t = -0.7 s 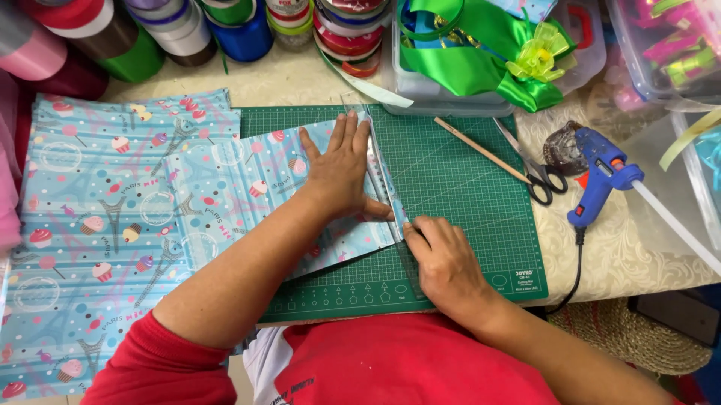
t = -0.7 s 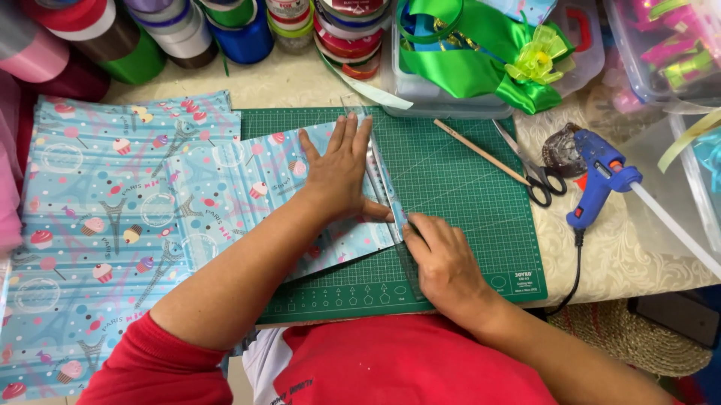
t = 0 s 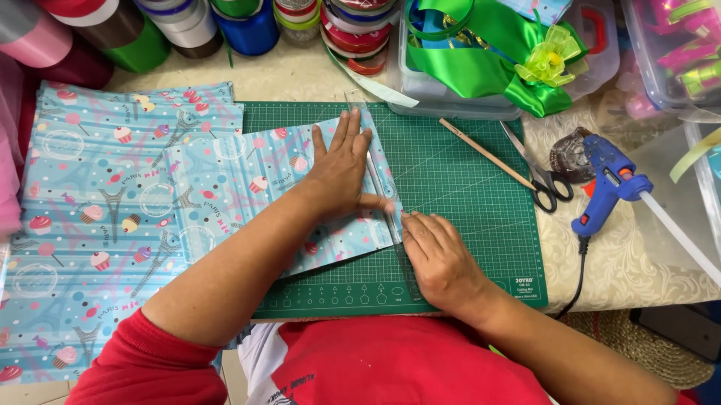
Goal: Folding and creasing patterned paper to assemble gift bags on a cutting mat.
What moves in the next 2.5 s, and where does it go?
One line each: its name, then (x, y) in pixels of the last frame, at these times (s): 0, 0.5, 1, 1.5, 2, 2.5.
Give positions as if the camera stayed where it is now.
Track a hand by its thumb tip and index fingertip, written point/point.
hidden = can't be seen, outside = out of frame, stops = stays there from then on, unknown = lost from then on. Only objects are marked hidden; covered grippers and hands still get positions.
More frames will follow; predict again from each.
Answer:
right hand: (407, 242)/(399, 225) (422, 237)/(400, 225) (417, 186)/(388, 179) (380, 122)/(363, 110) (407, 196)/(393, 200) (418, 248)/(405, 226)

